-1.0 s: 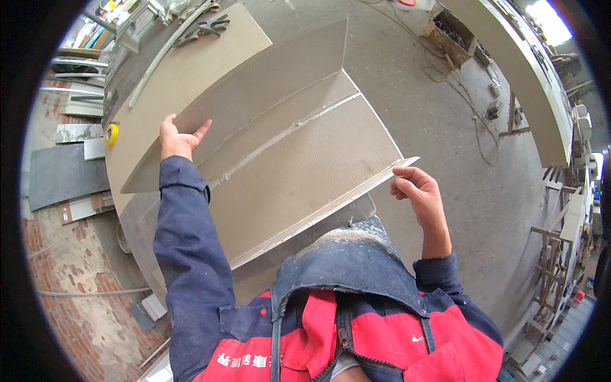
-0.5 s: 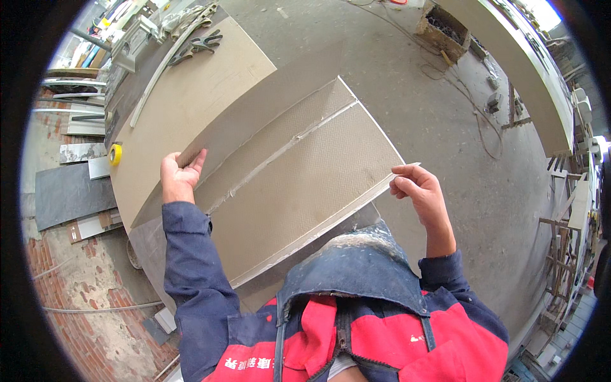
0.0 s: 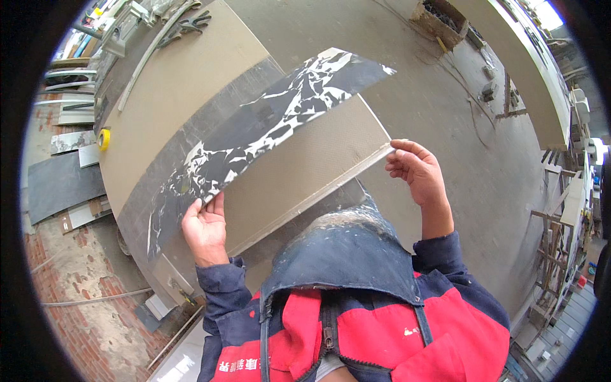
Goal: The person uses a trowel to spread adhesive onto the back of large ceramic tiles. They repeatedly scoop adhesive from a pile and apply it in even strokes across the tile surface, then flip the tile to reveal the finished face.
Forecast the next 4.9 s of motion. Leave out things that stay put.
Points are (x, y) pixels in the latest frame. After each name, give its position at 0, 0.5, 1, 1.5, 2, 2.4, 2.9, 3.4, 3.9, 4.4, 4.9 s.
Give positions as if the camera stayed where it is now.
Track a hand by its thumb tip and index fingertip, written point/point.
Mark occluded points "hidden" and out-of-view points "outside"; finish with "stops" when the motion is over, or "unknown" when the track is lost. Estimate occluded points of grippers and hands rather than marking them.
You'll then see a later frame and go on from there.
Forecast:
black and white marbled folding tile assembly: (267, 143) (279, 151) (276, 155) (272, 159) (269, 166) (259, 170) (257, 175) (251, 179) (256, 173) (250, 179) (249, 181)
left hand: (196, 199)/(199, 186) (231, 228)/(230, 214) (237, 232)/(239, 219) (244, 232)/(245, 220) (240, 230)/(245, 222) (246, 226)/(252, 225) (248, 226)/(256, 224) (256, 224)/(265, 222) stops
right hand: (401, 151)/(393, 144) (392, 157)/(381, 157) (365, 160)/(357, 165) (340, 170)/(335, 181) (315, 179)/(318, 189) (315, 175)/(319, 178) (317, 176)/(319, 177) (328, 175)/(325, 178) (323, 175)/(323, 174) (329, 172)/(327, 173) (329, 171)/(325, 175)

